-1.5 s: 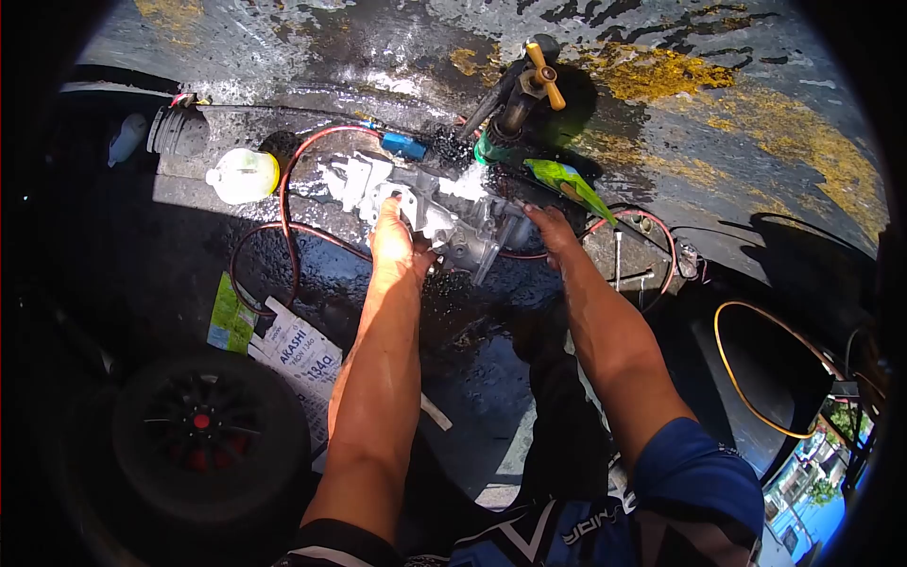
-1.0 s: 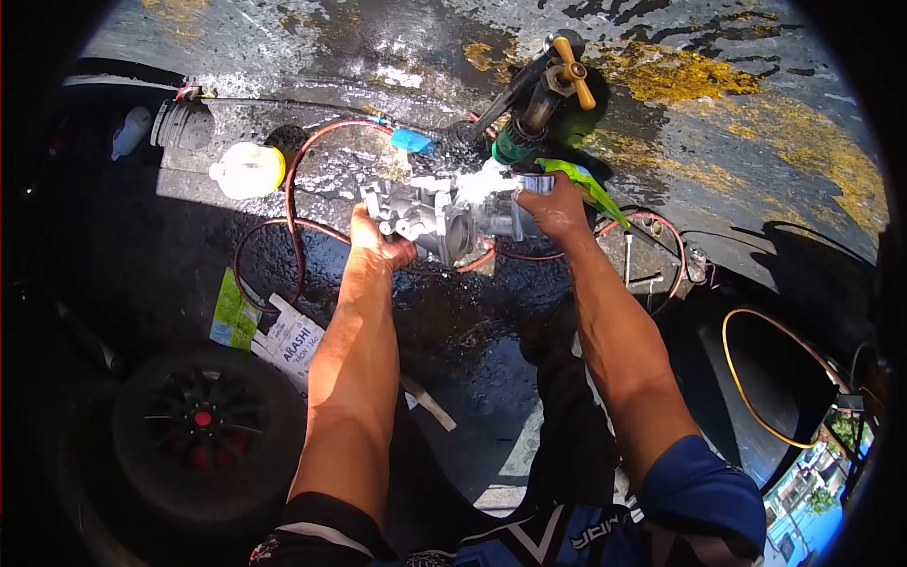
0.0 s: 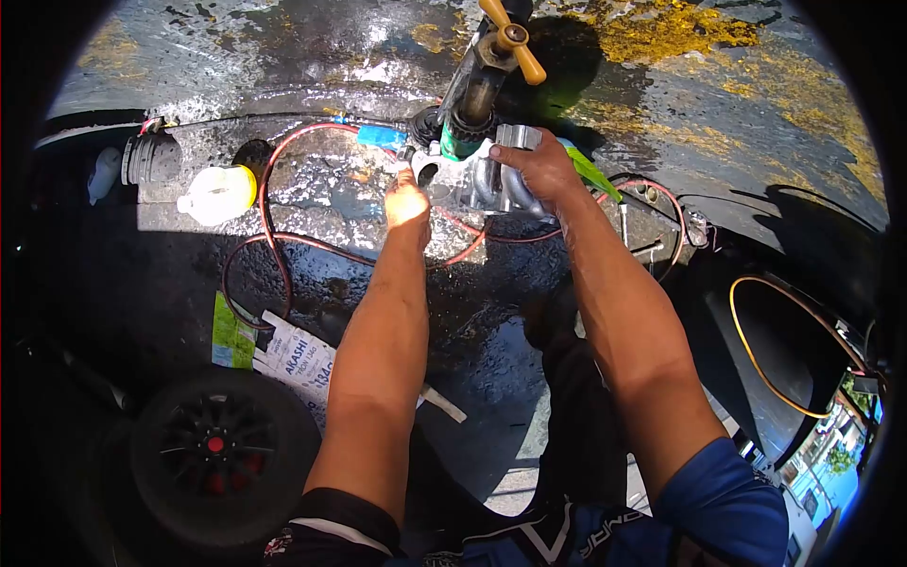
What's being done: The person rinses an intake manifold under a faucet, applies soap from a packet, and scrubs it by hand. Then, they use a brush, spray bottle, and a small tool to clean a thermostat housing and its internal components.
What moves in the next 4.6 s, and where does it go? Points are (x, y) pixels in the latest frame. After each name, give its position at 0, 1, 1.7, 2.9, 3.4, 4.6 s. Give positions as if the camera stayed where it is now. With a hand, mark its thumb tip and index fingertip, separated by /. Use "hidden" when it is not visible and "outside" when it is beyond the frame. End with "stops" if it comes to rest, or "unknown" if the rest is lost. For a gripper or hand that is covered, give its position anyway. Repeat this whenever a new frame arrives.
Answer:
silver aluminum intake manifold: (475, 173) (479, 186) (418, 203) (386, 216) (338, 209) (400, 209)
left hand: (402, 163)/(407, 169) (417, 175)/(410, 164) (388, 172)/(411, 161) (338, 251)/(355, 230) (308, 279)/(313, 248) (370, 281)/(361, 231)
right hand: (489, 153)/(510, 139) (502, 171)/(515, 153) (412, 148)/(405, 168) (472, 214)/(463, 167) (448, 204)/(448, 151) (550, 219)/(540, 151)

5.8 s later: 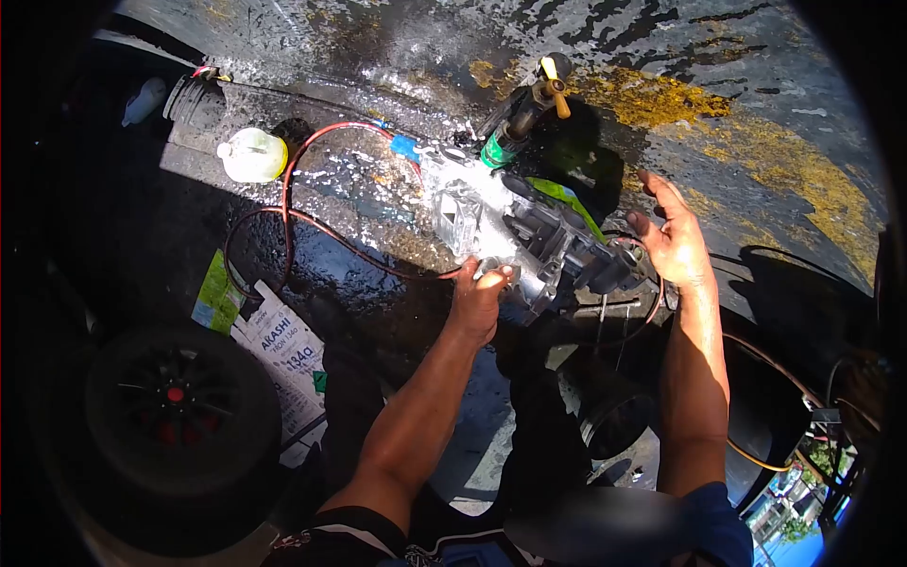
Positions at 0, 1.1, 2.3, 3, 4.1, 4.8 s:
silver aluminum intake manifold: (517, 234) (484, 206) (497, 202) (504, 307) (649, 553) outside
left hand: (505, 269)/(502, 254) (539, 230)/(516, 231) (536, 221)/(499, 217) (406, 312)/(428, 289) (642, 527)/(649, 517) outside
right hand: (630, 216)/(643, 172) (577, 115)/(540, 71) (539, 72)/(554, 78) (591, 324)/(612, 249) outside/(716, 512) outside

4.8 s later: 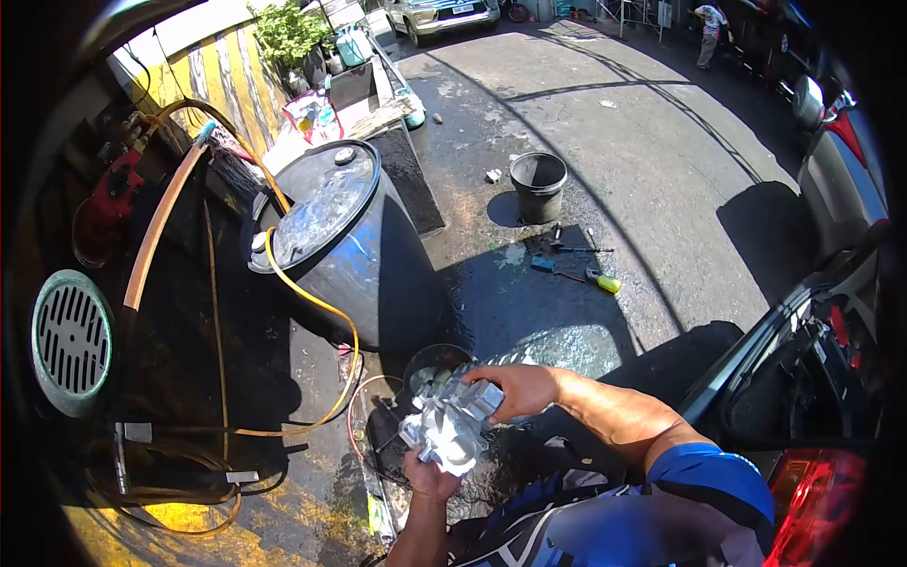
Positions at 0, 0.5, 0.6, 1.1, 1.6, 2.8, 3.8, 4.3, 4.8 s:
silver aluminum intake manifold: (451, 418) (559, 274) (563, 253) (537, 169) (514, 119) (376, 102) (374, 113) stops
left hand: (418, 443)/(442, 420) (506, 274)/(538, 269) (512, 248)/(543, 246) (505, 146)/(521, 153) (490, 106)/(497, 110) (395, 91)/(388, 91) (456, 114)/(450, 115) (515, 226)/(513, 232) (531, 227)/(530, 232)
right hand: (494, 421)/(467, 379) (602, 279)/(590, 233) (600, 250)/(592, 210) (574, 166)/(574, 144) (548, 121)/(556, 113) (560, 171)/(574, 174) (607, 179)/(612, 185) (620, 217)/(618, 224) (588, 215)/(588, 221)

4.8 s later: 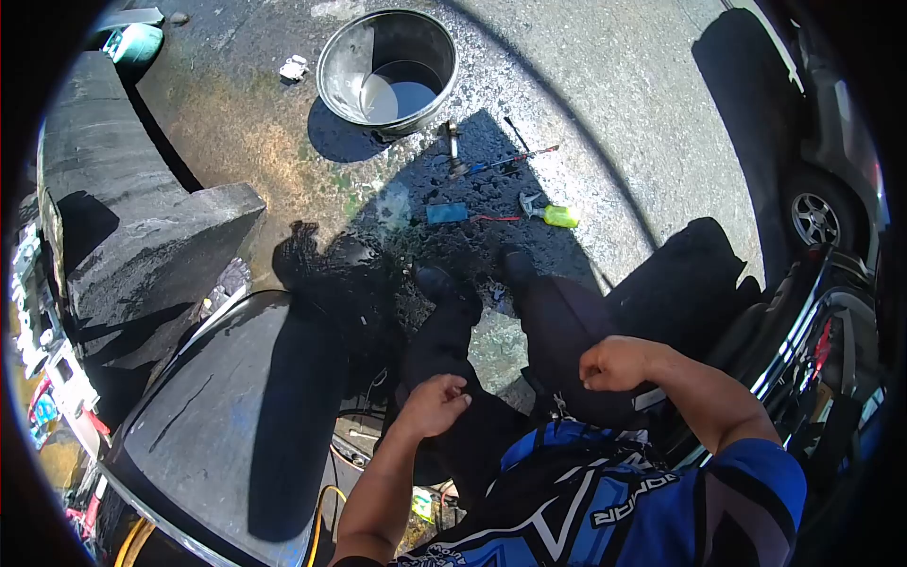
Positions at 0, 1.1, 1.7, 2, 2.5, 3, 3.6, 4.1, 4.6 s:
metal thermostat housing with pipe: (455, 149) (436, 177) (333, 215) (336, 223) (347, 207) (356, 192) (336, 203) (333, 210) (333, 213)
yellow-green spray bottle: (557, 215) (525, 184) (423, 195) (407, 219) (412, 195) (419, 177) (394, 156) (366, 144) (366, 144)
left hand: (465, 397)/(460, 383) (433, 169)/(441, 173) (324, 217)/(331, 206) (320, 222)/(331, 215) (339, 205)/(343, 194) (344, 191)/(350, 180) (328, 207)/(329, 195) (321, 215)/(324, 203) (318, 219)/(321, 206)
right hand: (592, 382)/(588, 376) (530, 199)/(528, 179) (398, 210)/(380, 205) (376, 230)/(366, 221) (383, 210)/(370, 203) (389, 194)/(375, 189) (382, 165)/(365, 150) (481, 214)/(481, 208) (483, 199)/(484, 194)

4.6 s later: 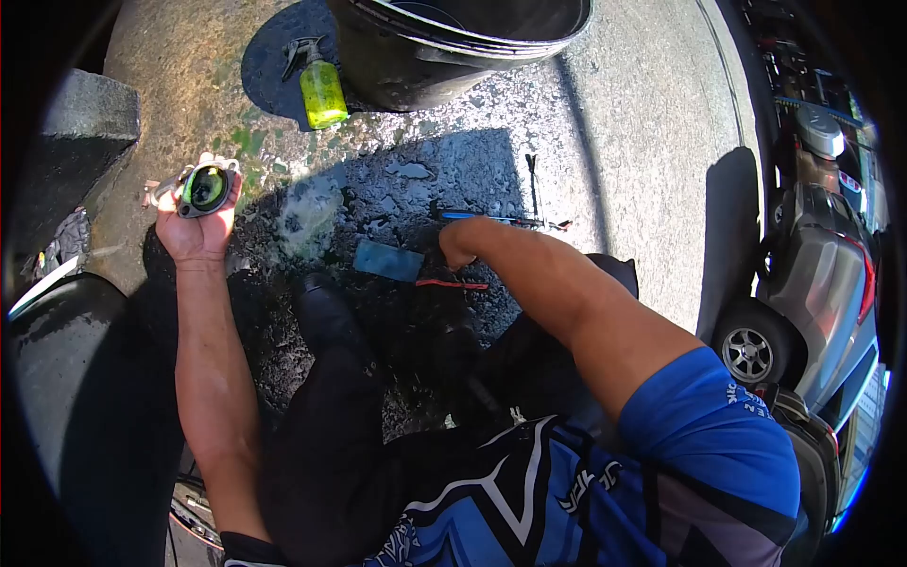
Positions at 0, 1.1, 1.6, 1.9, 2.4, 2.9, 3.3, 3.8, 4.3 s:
metal thermostat housing with pipe: (203, 189) (223, 178) (235, 184) (229, 178) (208, 173) (220, 172) (219, 171) (210, 173) (226, 168)
small red-handled brush: (451, 283) (341, 222) (268, 170) (261, 166) (238, 164) hidden hidden hidden hidden
blue rectangular scouring pad: (388, 261) (306, 202) (235, 160) stops
left hand: (172, 188)/(188, 163) (198, 171)/(216, 153) (229, 166)/(223, 159) (224, 158)/(215, 155) (201, 152)/(202, 154) (217, 150)/(219, 148) (213, 152)/(218, 147) (204, 154)/(211, 145) (210, 161)/(223, 151)
right hand: (463, 262)/(464, 254) (352, 208)/(365, 205) (280, 171)/(306, 170) (259, 177)/(283, 178) (254, 177)/(266, 175) (268, 189)/(277, 185) (265, 186)/(275, 183) (241, 195)/(261, 192) (260, 184)/(271, 179)

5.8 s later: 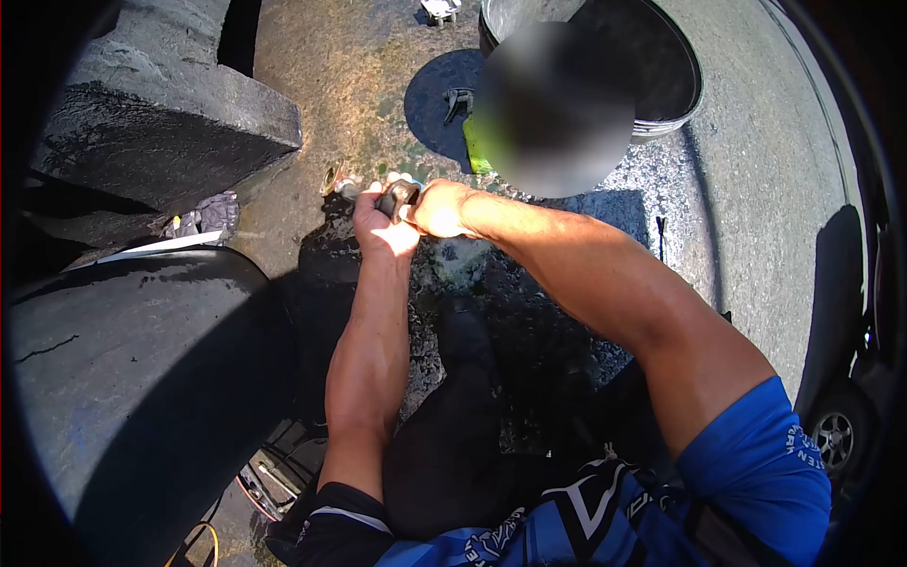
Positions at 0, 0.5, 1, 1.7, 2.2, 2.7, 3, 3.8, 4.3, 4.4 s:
metal thermostat housing with pipe: (394, 198) (389, 197) (399, 214) (443, 232) (439, 256) (423, 277) (417, 267) (406, 275) (403, 277) (397, 276)
small red-handled brush: hidden (398, 199) (440, 214) (440, 235) (440, 248) (426, 246) (417, 245) (398, 271) (400, 268) (399, 251)
left hand: (375, 183)/(388, 177) (355, 180)/(382, 170) (369, 205)/(392, 193) (425, 239)/(417, 225) (435, 276)/(426, 266) (425, 302)/(427, 285) (431, 291)/(420, 267) (424, 302)/(424, 271) (423, 294)/(417, 278) (422, 298)/(418, 281)
right hand: (414, 213)/(430, 218) (422, 210)/(423, 205) (470, 222)/(455, 214) (476, 245)/(465, 238) (466, 249)/(457, 242) (430, 263)/(426, 255) (427, 241)/(437, 232) (410, 259)/(409, 255) (421, 251)/(409, 249) (418, 251)/(405, 249)

